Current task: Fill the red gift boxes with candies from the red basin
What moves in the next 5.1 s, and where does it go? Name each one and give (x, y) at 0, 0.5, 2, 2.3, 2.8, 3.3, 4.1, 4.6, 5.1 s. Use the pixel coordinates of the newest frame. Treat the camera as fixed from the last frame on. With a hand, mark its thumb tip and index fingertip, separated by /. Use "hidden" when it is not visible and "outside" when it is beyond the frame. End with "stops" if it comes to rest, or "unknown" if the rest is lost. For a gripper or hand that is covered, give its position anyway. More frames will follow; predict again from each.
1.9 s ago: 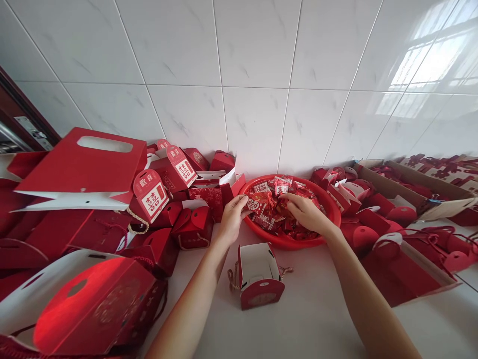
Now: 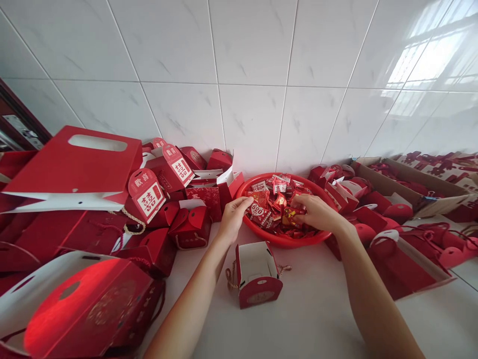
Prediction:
right hand: (295, 215)/(291, 209) (285, 207)/(276, 208) (278, 208)/(274, 195) (279, 208)/(277, 200) (278, 211)/(276, 210) (278, 191)/(277, 199) (278, 189)/(277, 198) (288, 211)/(277, 200) (282, 207)/(276, 205)

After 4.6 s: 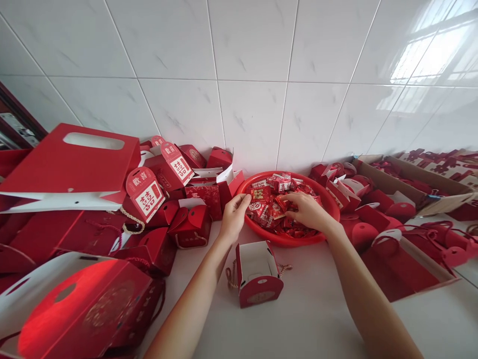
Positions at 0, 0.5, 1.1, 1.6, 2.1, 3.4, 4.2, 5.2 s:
left hand: (255, 194)/(253, 202) (254, 193)/(252, 201) (255, 194)/(253, 200) (253, 193)/(253, 201) (259, 199)/(257, 207) (262, 197)/(258, 197) (253, 194)/(254, 191) (256, 197)/(254, 191)
right hand: (289, 210)/(278, 199) (284, 206)/(277, 204) (291, 194)/(290, 174) (280, 199)/(280, 184) (277, 202)/(276, 188) (273, 199)/(271, 186) (292, 209)/(287, 192) (306, 226)/(295, 212)

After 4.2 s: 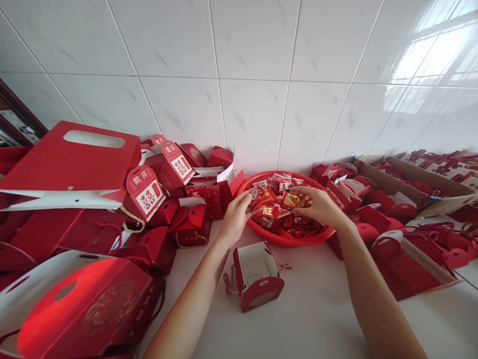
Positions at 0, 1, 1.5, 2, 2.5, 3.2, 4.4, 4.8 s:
left hand: (253, 194)/(254, 190) (256, 197)/(255, 190) (257, 197)/(255, 191) (262, 198)/(258, 192) (264, 201)/(260, 194) stops
right hand: (293, 208)/(287, 191) (306, 226)/(296, 212) (297, 201)/(298, 211) (288, 191)/(288, 190) (272, 198)/(277, 200) (310, 227)/(292, 225) (287, 230)/(282, 230) (278, 210)/(282, 219)

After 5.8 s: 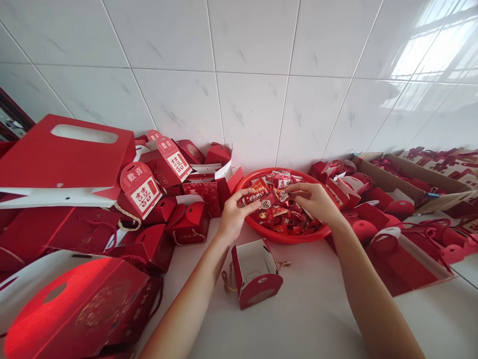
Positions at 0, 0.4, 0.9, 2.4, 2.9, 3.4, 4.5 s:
handful of red wrapped candies: (259, 198) (258, 198) (257, 197) (235, 234) (233, 233) (242, 230) (248, 234)
left hand: (263, 202)/(255, 192) (261, 200)/(252, 191) (257, 199)/(248, 188) (235, 247)/(248, 214) (231, 247)/(244, 214) (239, 234)/(247, 216) (238, 228)/(248, 213)
right hand: (296, 199)/(283, 194) (293, 204)/(280, 206) (275, 208)/(276, 211) (266, 249)/(257, 266) (257, 253)/(263, 255) (261, 256)/(275, 255) (269, 262)/(275, 261)

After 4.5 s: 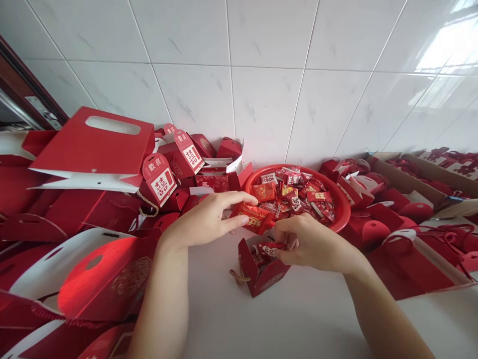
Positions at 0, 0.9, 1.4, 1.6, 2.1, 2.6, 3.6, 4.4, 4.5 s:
red gift box with tan rope handles: (264, 265) (264, 265) (260, 260) (255, 258) (253, 254) (255, 258) (256, 266) (258, 275) (263, 281)
handful of red wrapped candies: (258, 225) (268, 243) (259, 250) (253, 256) (253, 256) (253, 256) hidden hidden hidden
left hand: (250, 218)/(260, 205) (252, 243)/(251, 244) (235, 244)/(240, 249) (233, 242)/(245, 242) (229, 241)/(253, 231) (238, 239)/(251, 226) (249, 254)/(258, 225) (257, 268)/(258, 254) (260, 274)/(262, 258)
right hand: (278, 253)/(284, 252) (276, 234)/(287, 241) (271, 240)/(267, 241) (268, 242)/(255, 231) (279, 258)/(274, 256) (272, 286)/(264, 280) (265, 299)/(265, 292) (279, 265)/(277, 254) (286, 265)/(277, 262)

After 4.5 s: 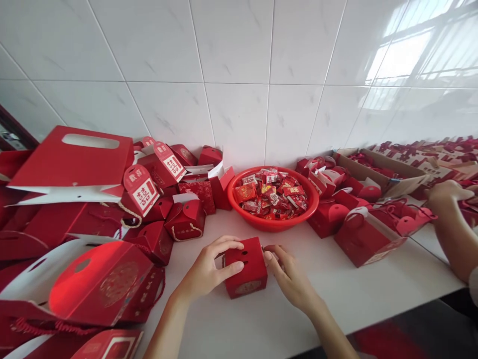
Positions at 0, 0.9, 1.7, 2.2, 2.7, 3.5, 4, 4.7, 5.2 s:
red gift box with tan rope handles: (246, 267) (324, 260) (333, 243) (340, 245) stops
red gift box with red rope handles: (91, 282) (91, 282) (91, 282) (91, 282) (91, 282) (196, 276) (252, 257) (250, 253) (248, 257)
left hand: (243, 262)/(245, 250) (323, 284)/(310, 245) (306, 287)/(312, 264) (168, 318)/(188, 303) (23, 288)/(26, 271) (182, 283)/(174, 263) (235, 247)/(242, 245) (239, 262)/(244, 225) (240, 256)/(240, 217)
right hand: (265, 251)/(260, 252) (348, 237)/(346, 235) (333, 252)/(324, 247) (309, 247)/(304, 241) (256, 253)/(248, 256) (261, 252)/(252, 248) (273, 242)/(261, 232) (273, 244)/(266, 239) (275, 238)/(264, 234)

